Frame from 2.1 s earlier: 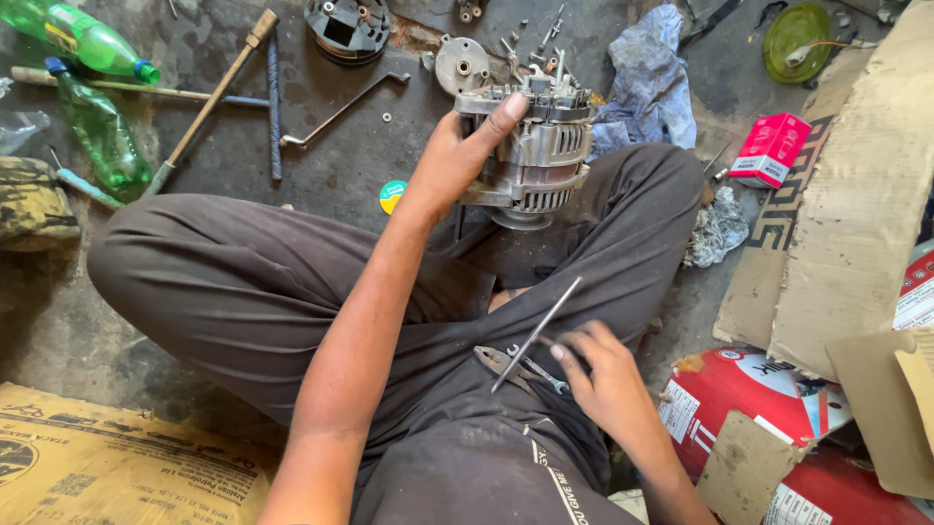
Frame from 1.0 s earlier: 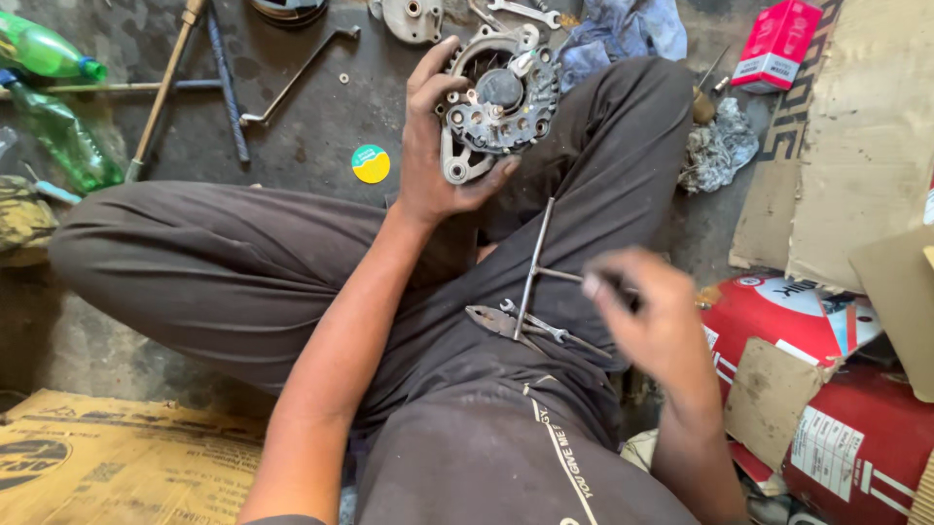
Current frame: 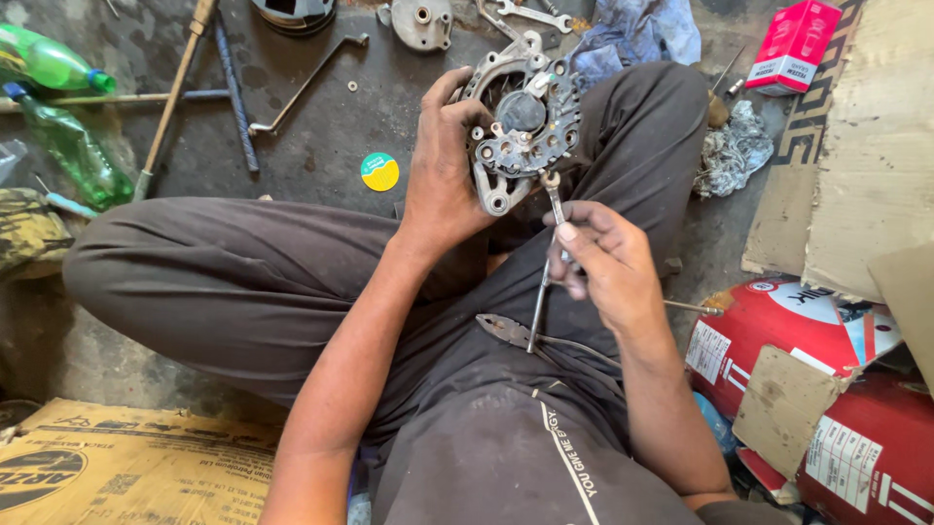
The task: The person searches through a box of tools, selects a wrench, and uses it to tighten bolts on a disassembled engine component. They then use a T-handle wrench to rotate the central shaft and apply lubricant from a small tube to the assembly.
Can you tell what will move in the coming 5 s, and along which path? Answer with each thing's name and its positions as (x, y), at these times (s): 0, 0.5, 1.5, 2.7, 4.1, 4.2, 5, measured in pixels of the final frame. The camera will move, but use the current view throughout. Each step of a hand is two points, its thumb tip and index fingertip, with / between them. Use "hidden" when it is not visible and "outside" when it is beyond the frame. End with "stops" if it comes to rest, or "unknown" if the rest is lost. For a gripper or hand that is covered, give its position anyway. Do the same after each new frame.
small open-ended spanner: (559, 216) (569, 204) (562, 217) (569, 211) (586, 209) (583, 206) (571, 220)
left hand: (532, 173)/(481, 108) (545, 177)/(487, 113) (542, 169)/(486, 119) (546, 174)/(491, 120) (542, 161)/(500, 115) (542, 162)/(503, 116) (535, 157)/(501, 126)
right hand: (565, 226)/(550, 221) (578, 215)/(565, 207) (570, 221)/(556, 224) (582, 215)/(570, 218) (601, 210)/(593, 220) (598, 209)/(590, 221) (575, 228)/(560, 227)

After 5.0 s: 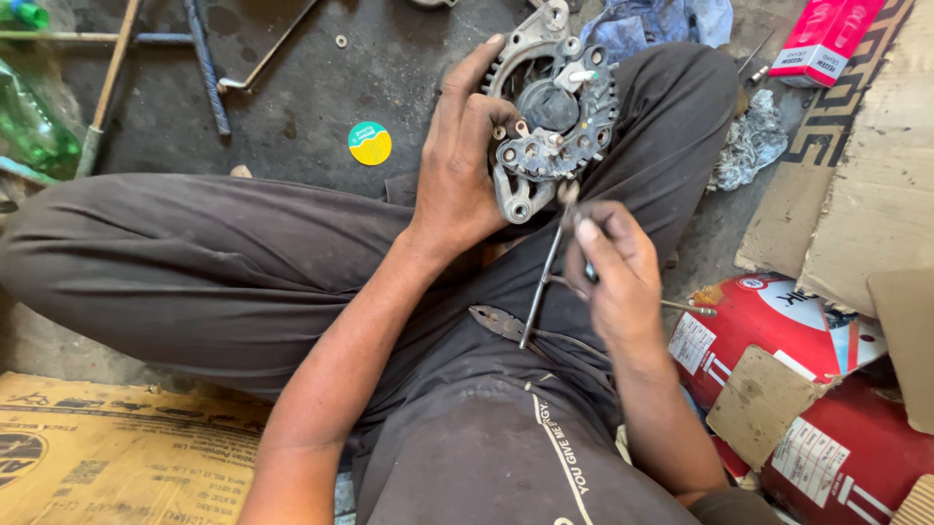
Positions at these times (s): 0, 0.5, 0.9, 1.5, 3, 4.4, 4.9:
small open-ended spanner: (572, 219) (570, 323) stops
left hand: (541, 152)/(507, 116) (534, 200)/(505, 89) (443, 185)/(407, 80) (410, 143)/(379, 112) (330, 90)/(298, 68) (386, 71)/(362, 27) (661, 242)/(741, 175)
right hand: (577, 232)/(560, 228) (660, 208)/(655, 180) outside outside (531, 378)/(528, 340) (594, 7)/(586, 6) (785, 195)/(866, 122)

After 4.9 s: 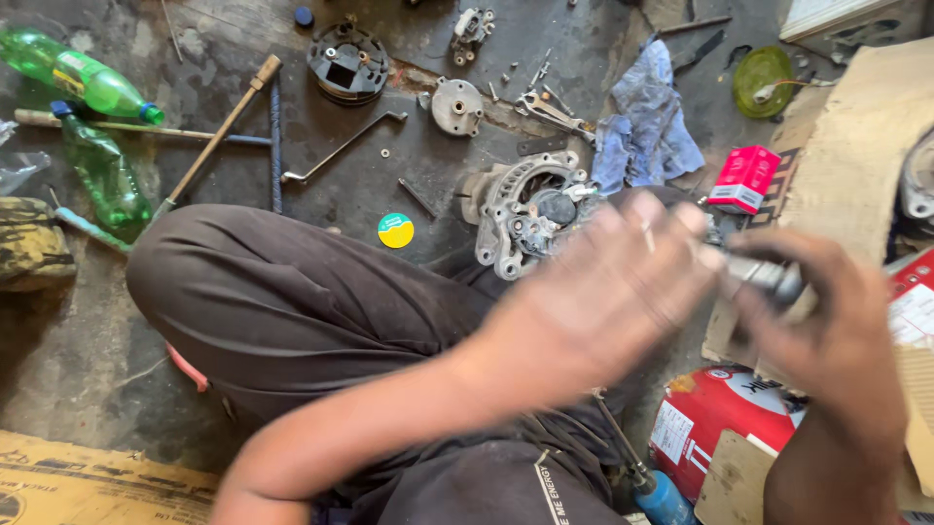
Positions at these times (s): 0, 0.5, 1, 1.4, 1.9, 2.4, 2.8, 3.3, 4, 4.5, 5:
ratchet wrench with socket extension: (762, 274) (641, 392) (634, 387) (623, 387) (616, 327) (603, 315) (602, 321) (604, 309) (608, 232) (600, 244) (597, 220)
left hand: (635, 309)/(685, 257) (608, 402)/(586, 383) (600, 393)/(583, 377) (596, 388)/(579, 371) (580, 338)/(565, 325) (577, 336)/(562, 310) (577, 340)/(560, 352) (578, 319)/(586, 277) (542, 271)/(518, 206) (548, 287)/(498, 189) (562, 258)/(514, 168)
right hand: (722, 286)/(765, 235) (665, 426)/(648, 366) (659, 395)/(624, 354) (630, 410)/(616, 351) (653, 334)/(627, 292) (623, 350)/(637, 320) (625, 349)/(643, 313) (603, 359)/(627, 336) (580, 240)/(599, 212) (553, 239)/(558, 204) (556, 215)/(589, 212)

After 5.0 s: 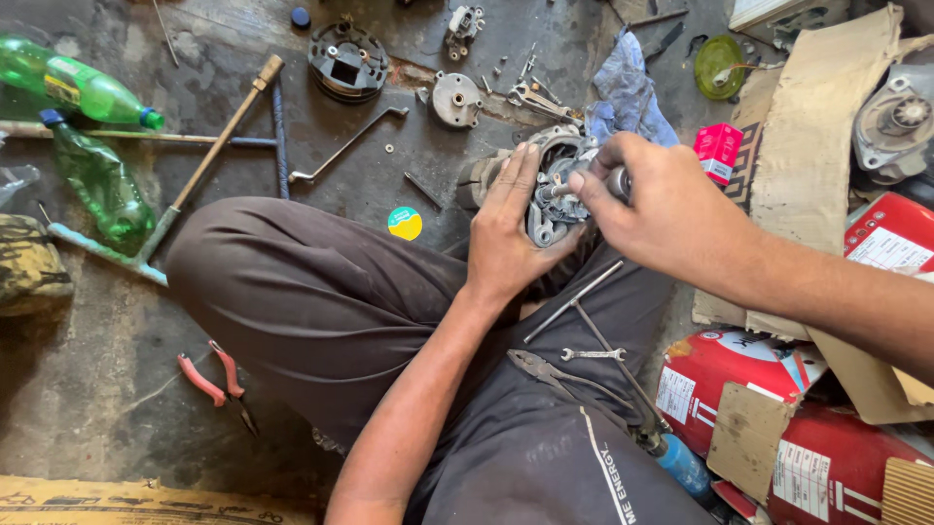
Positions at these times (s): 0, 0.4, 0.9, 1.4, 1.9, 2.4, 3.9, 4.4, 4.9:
silver alternator: (552, 184) (563, 190) (560, 194) (560, 188) (577, 194) stops
ratchet wrench with socket extension: (619, 182) (592, 168) (578, 165) (590, 170) (625, 159) (614, 162) (613, 149) stops
left hand: (580, 227)/(531, 145) (565, 233)/(552, 137) (566, 237)/(555, 137) (563, 236)/(554, 137) (571, 195)/(598, 141) (581, 192)/(595, 160) (584, 171)/(589, 145) (580, 172)/(580, 150) (575, 169)/(583, 144)
right hand: (582, 181)/(609, 177) (594, 193)/(620, 165) (605, 176)/(594, 154) (596, 207)/(599, 177) (606, 190)/(609, 99) (640, 201)/(636, 152) (648, 190)/(650, 142) (650, 191)/(652, 143) (652, 184)/(658, 140)

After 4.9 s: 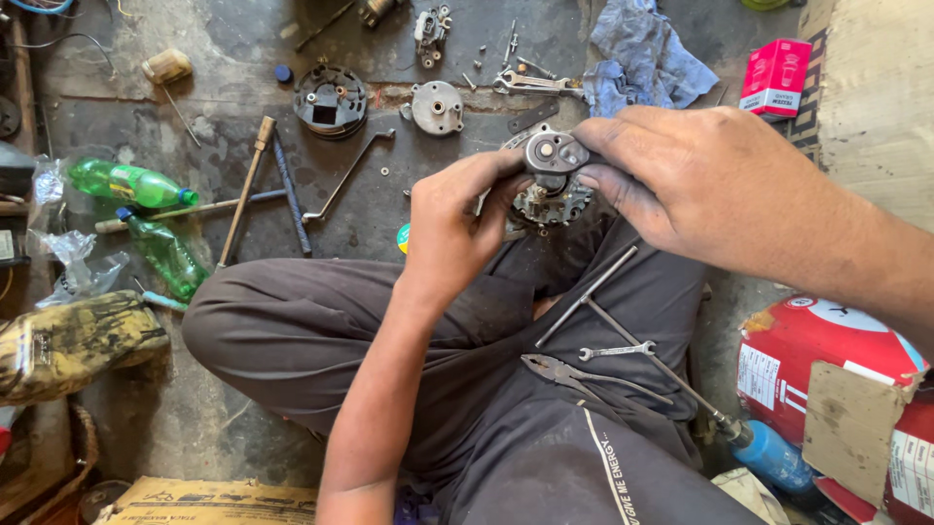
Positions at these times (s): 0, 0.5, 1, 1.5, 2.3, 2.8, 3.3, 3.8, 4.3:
ratchet wrench with socket extension: (555, 153) (553, 156) (547, 165) (545, 161) (549, 152) (540, 149) (666, 128) (668, 120) (666, 140)
left hand: (525, 177)/(523, 151) (529, 184)/(529, 155) (532, 179)/(521, 159) (532, 176)/(496, 164) (545, 176)/(524, 160) (535, 168)/(486, 168) (620, 165)/(628, 123) (624, 154)/(631, 116) (611, 158)/(628, 126)
right hand: (591, 190)/(587, 138) (590, 197)/(584, 144) (587, 201)/(573, 147) (588, 200)/(579, 148) (588, 185)/(583, 137) (584, 180)/(575, 129) (697, 165)/(707, 121) (685, 153)/(697, 113) (665, 179)/(639, 111)

